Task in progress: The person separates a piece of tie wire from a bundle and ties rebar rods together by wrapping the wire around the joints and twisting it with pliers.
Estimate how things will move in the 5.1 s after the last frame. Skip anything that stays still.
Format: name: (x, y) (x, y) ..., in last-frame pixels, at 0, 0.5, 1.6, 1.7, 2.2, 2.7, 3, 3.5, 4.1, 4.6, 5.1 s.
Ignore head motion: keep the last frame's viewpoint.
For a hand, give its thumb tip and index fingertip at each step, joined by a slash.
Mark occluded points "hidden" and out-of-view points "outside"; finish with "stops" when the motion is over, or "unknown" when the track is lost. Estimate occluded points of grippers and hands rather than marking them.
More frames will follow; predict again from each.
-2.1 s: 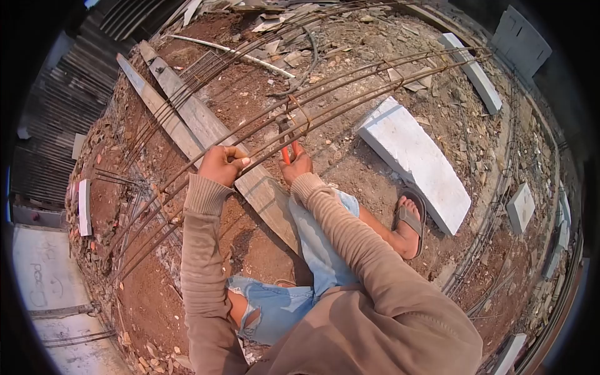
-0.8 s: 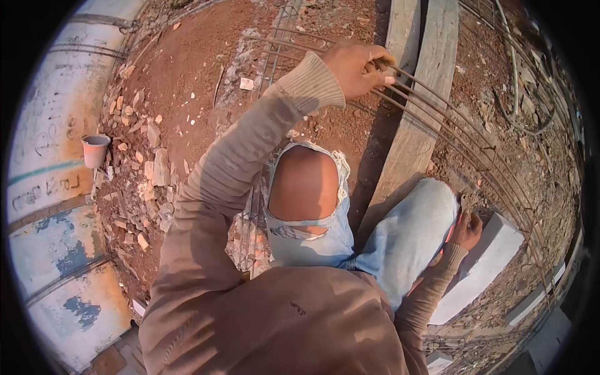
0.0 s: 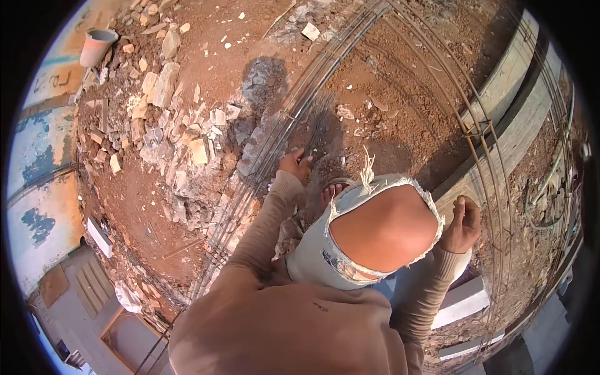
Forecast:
bundle of tie wire: (307, 155) (445, 146) (422, 170) (419, 164) (482, 278) (482, 278) (482, 278) (482, 278) (482, 278) (482, 278) hidden
single piece of tie wire: hidden hidden (531, 304) (533, 315) (536, 294) (511, 267) (508, 263) (501, 299) (531, 272) (540, 241) (528, 250)
left hand: (311, 160)/(305, 152) (415, 169)/(406, 168) (399, 177)/(389, 176) (392, 173)/(389, 160) (531, 286)/(533, 275) (512, 267)/(508, 256) (510, 248)/(504, 241) (488, 233)/(495, 224) (545, 266)/(539, 264) (584, 214)/(579, 214) (579, 206)/(576, 194)
right hand: (460, 198)/(459, 197) (474, 162)/(465, 171) (534, 303)/(531, 294) (535, 317)/(534, 309) (542, 314)/(542, 306) (515, 273)/(514, 268) (513, 285)/(510, 283) (506, 310)/(505, 306) (512, 278)/(526, 280) (523, 256)/(529, 249) (517, 264)/(517, 253)

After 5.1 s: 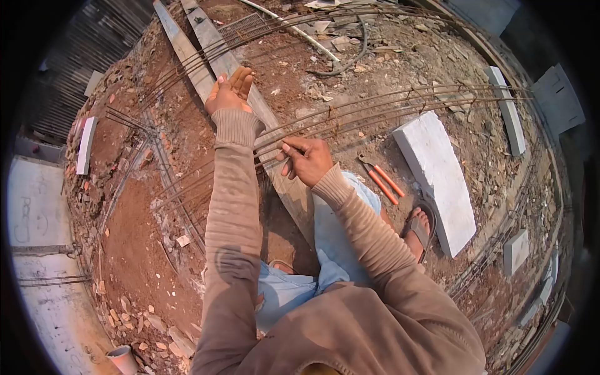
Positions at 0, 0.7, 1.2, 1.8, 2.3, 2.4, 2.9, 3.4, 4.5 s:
single piece of tie wire: (270, 136) (245, 86) (341, 119) (342, 145) (336, 134) (341, 130) (337, 127) (339, 128) (343, 124)
left hand: (220, 77)/(224, 75) (213, 71)/(220, 60) (315, 88)/(309, 109) (346, 120)/(329, 131) (343, 119)/(333, 129) (342, 120)/(329, 129) (339, 123)/(333, 129) (339, 123)/(334, 128) (338, 128)/(341, 122)
right hand: (284, 147)/(279, 146) (243, 93)/(244, 86) (345, 121)/(344, 119) (345, 146)/(341, 147) (336, 138)/(333, 140) (346, 137)/(345, 138) (350, 101)/(354, 91) (341, 133)/(349, 123) (345, 124)/(345, 125)

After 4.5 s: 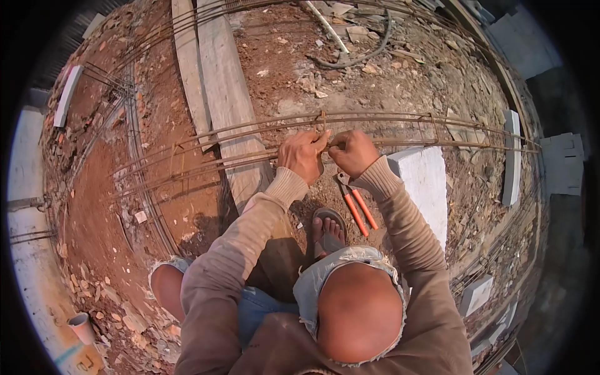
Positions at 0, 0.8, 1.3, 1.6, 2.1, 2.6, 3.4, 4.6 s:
orange-handled pliers: (354, 202) (356, 198) (394, 183) (412, 155) (390, 140) (362, 131) (361, 133) (357, 142)
left hand: (320, 147)/(326, 141) (324, 144)/(321, 140) (322, 145)/(321, 142) (319, 144)/(318, 140) (320, 146)/(319, 145) (318, 144)/(318, 144) (317, 145)/(315, 144) (311, 148)/(314, 150)
right hand: (331, 147)/(330, 146) (365, 218)/(372, 206) (391, 215)/(390, 206) (408, 184)/(401, 168) (409, 147)/(406, 123) (384, 129)/(384, 123) (393, 128)/(393, 123) (396, 162)/(382, 137)

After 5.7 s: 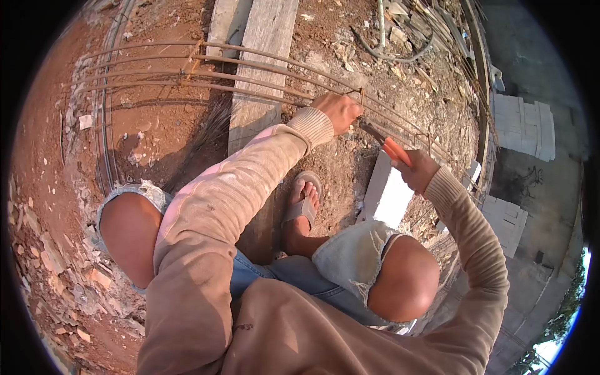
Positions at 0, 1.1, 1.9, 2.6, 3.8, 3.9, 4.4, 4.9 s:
orange-handled pliers: (388, 144) (388, 159) (389, 160) (379, 155) (380, 143) (379, 142) (385, 130) (455, 220)
bundle of tie wire: (202, 141) (202, 141) (202, 141) (202, 141) (183, 145) (173, 149) (96, 204) (402, 131)
left hand: (346, 114)/(355, 114) (348, 115)/(351, 113) (350, 110)/(347, 115) (345, 116)/(348, 114) (168, 173)/(160, 162) (159, 179)/(152, 169) (97, 255)/(95, 261) (551, 209)/(523, 216)
right hand: (394, 164)/(402, 169) (394, 166)/(385, 152) (395, 175)/(387, 157) (374, 167)/(377, 180) (380, 146)/(370, 145) (380, 145)/(369, 144) (381, 127)/(373, 131) (455, 227)/(450, 227)

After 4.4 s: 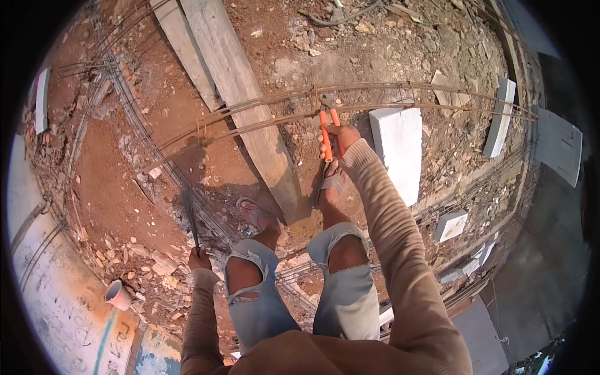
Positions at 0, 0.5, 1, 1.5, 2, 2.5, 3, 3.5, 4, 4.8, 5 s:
orange-handled pliers: (330, 124) (422, 175) (506, 155) (502, 131) (495, 117) (478, 155) (473, 143) (456, 138) (466, 136) (479, 136) (476, 145)
bundle of tie wire: (192, 223) (268, 179) (466, 79) (455, 52) (447, 59) stops
left hand: (201, 247)/(201, 250) (287, 233)/(274, 232) (512, 108)/(501, 110) (489, 58)/(483, 57) (476, 96)/(460, 101) (465, 108)/(457, 110) (463, 108)/(457, 112) (466, 105)/(458, 107) (465, 105)/(456, 107) (465, 104)/(455, 105) (470, 104)/(460, 105)
right hand: (325, 124)/(321, 129) (418, 183)/(415, 182) (501, 166)/(501, 164) (503, 140)/(502, 142) (494, 128)/(494, 127) (480, 165)/(477, 165) (479, 157)/(474, 149) (462, 153)/(454, 144) (473, 150)/(463, 136) (484, 145)/(481, 142) (478, 149)/(473, 146)

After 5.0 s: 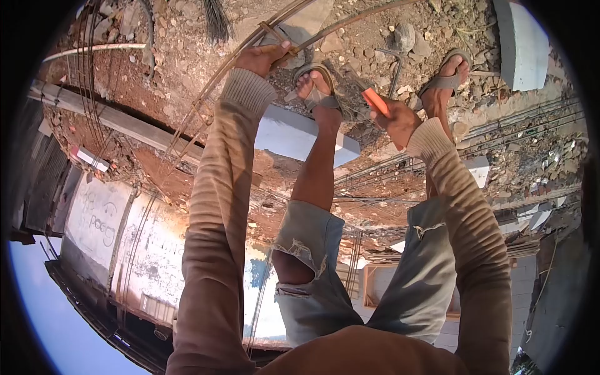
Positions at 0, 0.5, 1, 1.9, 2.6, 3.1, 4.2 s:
orange-handled pliers: (373, 99) (303, 104) (303, 104) (466, 77) (522, 105) (507, 124) (473, 42)
left hand: (290, 42)/(288, 48) (288, 42)/(286, 52) (291, 53)/(281, 61) (494, 10)/outside outside outside outside
right hand: (371, 112)/(370, 102) (296, 117)/(294, 105) (294, 104)/(291, 106) (461, 78)/(455, 78) (519, 106)/(512, 102) (505, 128)/(498, 126) (469, 51)/(468, 42)

